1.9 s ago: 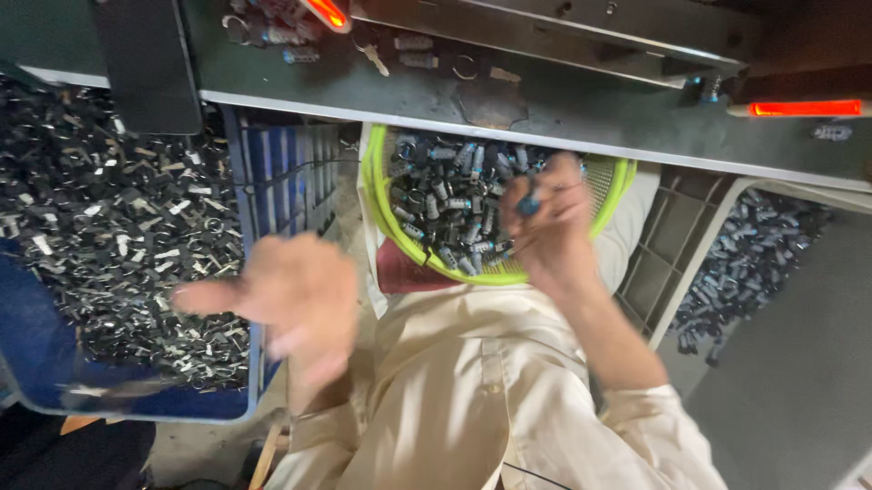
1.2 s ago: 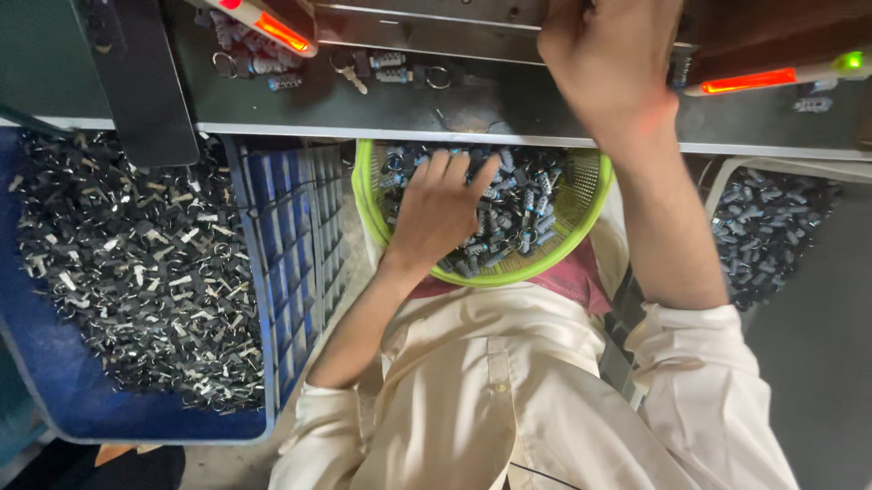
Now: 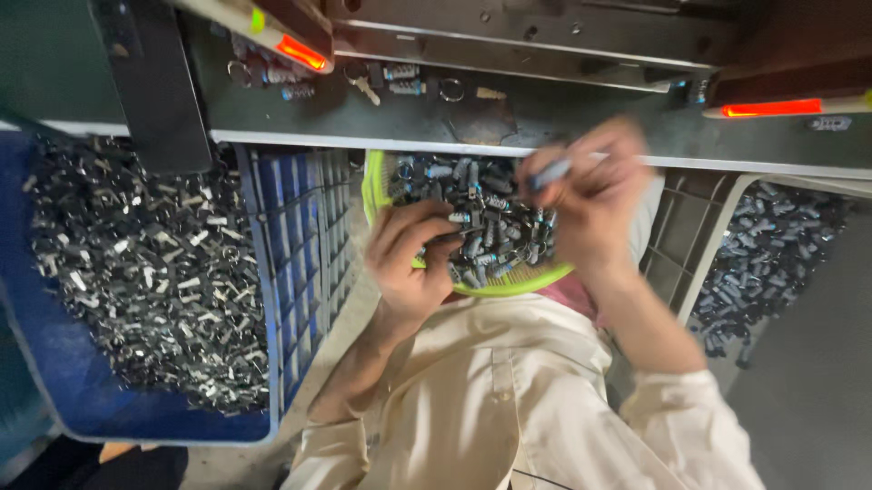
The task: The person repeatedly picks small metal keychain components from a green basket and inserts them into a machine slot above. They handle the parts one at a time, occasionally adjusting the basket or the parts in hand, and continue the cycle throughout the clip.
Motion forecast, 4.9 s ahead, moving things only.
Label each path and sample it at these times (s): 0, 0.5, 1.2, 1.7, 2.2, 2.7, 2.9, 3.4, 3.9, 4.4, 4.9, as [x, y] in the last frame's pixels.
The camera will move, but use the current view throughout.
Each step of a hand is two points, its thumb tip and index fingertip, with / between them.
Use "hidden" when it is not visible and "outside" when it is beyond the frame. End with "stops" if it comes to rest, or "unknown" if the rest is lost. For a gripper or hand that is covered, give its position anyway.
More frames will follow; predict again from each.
small metal lock cylinder with blue end: hidden hidden [501, 225] [597, 116] hidden hidden hidden hidden hidden hidden hidden
small metal lock cylinder with blue end: hidden hidden hidden hidden hidden [504, 222] [503, 225] [585, 125] hidden hidden hidden
small metal lock cylinder with blue end: hidden hidden hidden hidden hidden hidden hidden hidden hidden [478, 235] [516, 220]
left hand: [449, 234]/[448, 226] [431, 263]/[450, 259] [476, 231]/[471, 222] [429, 248]/[427, 233] [491, 201]/[462, 193] [485, 228]/[480, 209] [480, 231]/[478, 220] [398, 218]/[401, 212] [404, 238]/[405, 227] [460, 239]/[453, 223] [382, 300]/[372, 290]
right hand: [543, 181]/[575, 155] outside/[578, 2] [496, 232]/[525, 216] [551, 125]/[576, 128] [596, 35]/[573, 31] [510, 217]/[502, 206] [509, 230]/[530, 219] [579, 116]/[580, 137] [613, 16]/[588, 2] [500, 231]/[506, 220] [521, 204]/[531, 204]

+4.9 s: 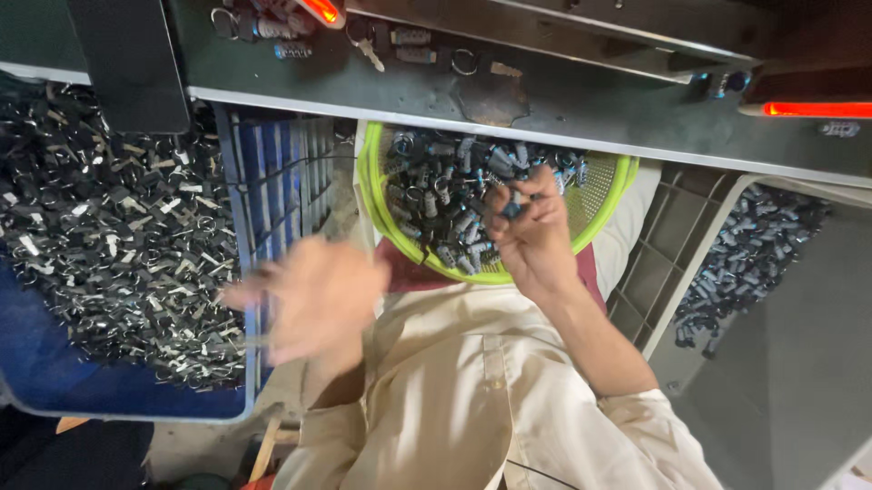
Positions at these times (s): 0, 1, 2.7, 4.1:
left hand: [378, 286]/[368, 276] [442, 199]/[438, 184] [395, 213]/[391, 200] [443, 229]/[451, 219]

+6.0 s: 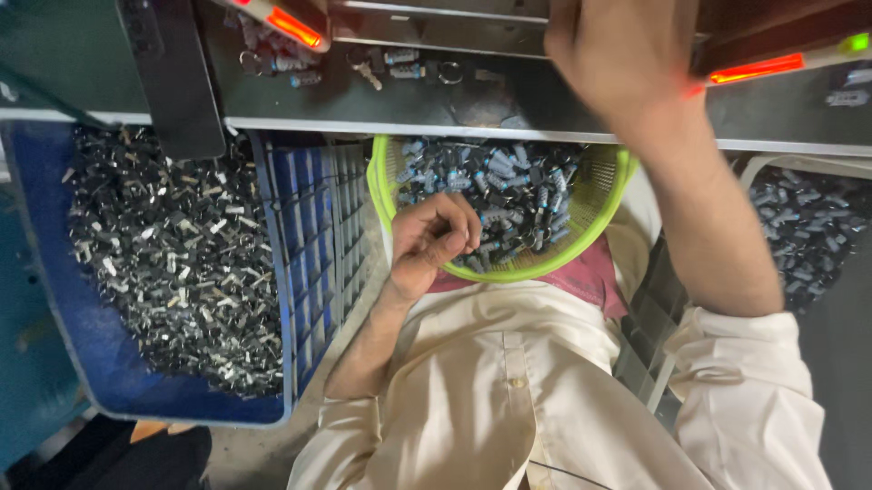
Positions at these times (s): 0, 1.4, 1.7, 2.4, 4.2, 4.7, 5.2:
bunch of black-headed keys: hidden hidden hidden hidden [437, 226] [455, 220] [472, 224]
left hand: [457, 244]/[460, 238] [455, 202]/[459, 190] [463, 180]/[481, 159] [476, 215]/[486, 201] [465, 211]/[455, 204] [480, 223]/[468, 197] [487, 217]/[492, 196]

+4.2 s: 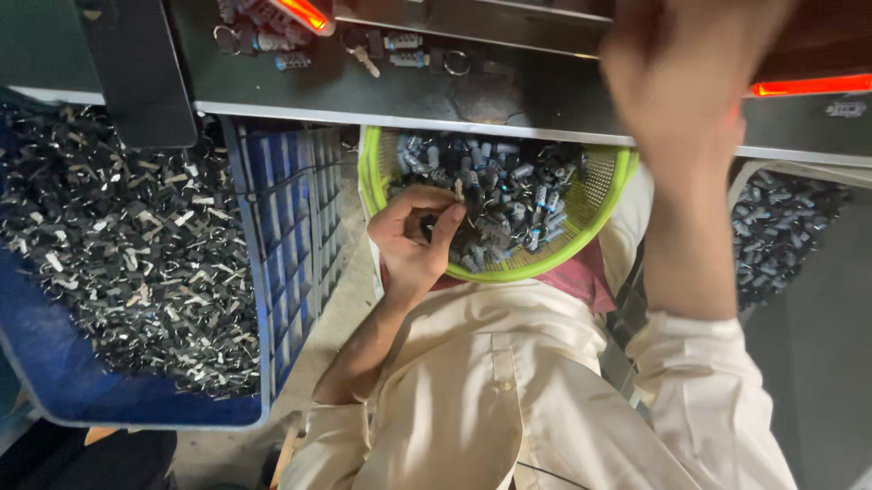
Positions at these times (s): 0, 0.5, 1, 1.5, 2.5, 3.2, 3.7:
small metal lock cylinder with blue end: hidden hidden [510, 210] [515, 211] [532, 218] hidden hidden
bunch of black-headed keys: [431, 225] [453, 221] [470, 224] [477, 221] [490, 215] [438, 217] [459, 215]
left hand: [460, 209]/[450, 202] [478, 224]/[467, 197] [484, 217]/[491, 196] [497, 219]/[494, 207] [490, 216]/[493, 196] [452, 213]/[462, 196] [473, 214]/[473, 191]
right hand: [633, 25]/[621, 18] [512, 218]/[511, 197] [521, 214]/[520, 201] [521, 209]/[534, 206] [526, 233]/[538, 211] [854, 172]/outside [517, 214]/[507, 188]

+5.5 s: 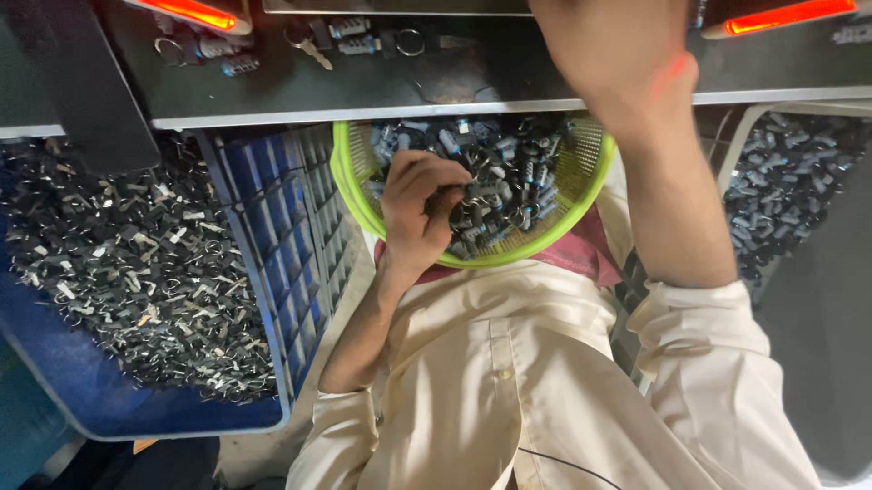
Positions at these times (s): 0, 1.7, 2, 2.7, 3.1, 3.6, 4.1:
bunch of black-headed keys: [441, 201] [467, 185] [445, 224] [462, 207] [468, 209] [457, 209] hidden
left hand: [454, 192]/[462, 181] [486, 211]/[482, 187] [461, 219]/[459, 210] [467, 216]/[464, 186] [477, 216]/[470, 206] [459, 201]/[449, 192] [452, 191]/[434, 165]

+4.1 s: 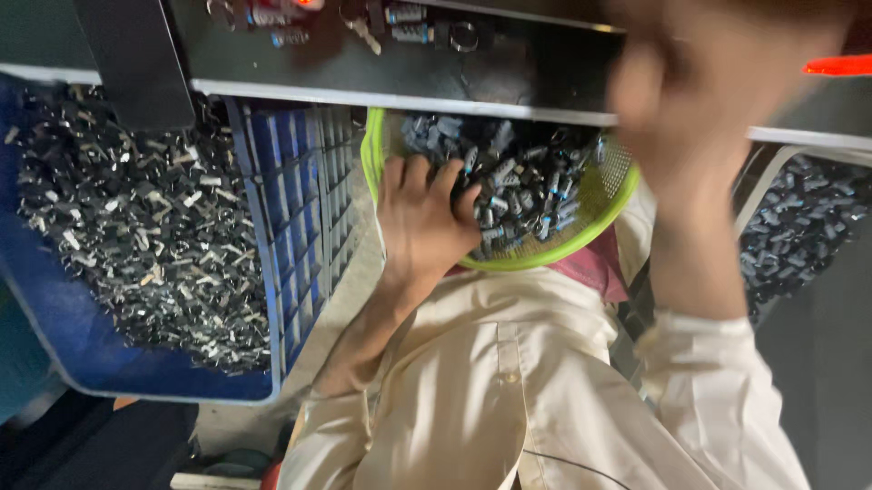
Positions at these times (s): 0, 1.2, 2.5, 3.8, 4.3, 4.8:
bunch of black-headed keys: hidden [465, 198] [447, 216] [439, 208] [427, 195] [433, 204]
left hand: [473, 191]/[459, 162] [469, 201]/[466, 179] [458, 210]/[452, 204] [452, 207]/[449, 192] [454, 188]/[441, 186] [457, 201]/[454, 183]

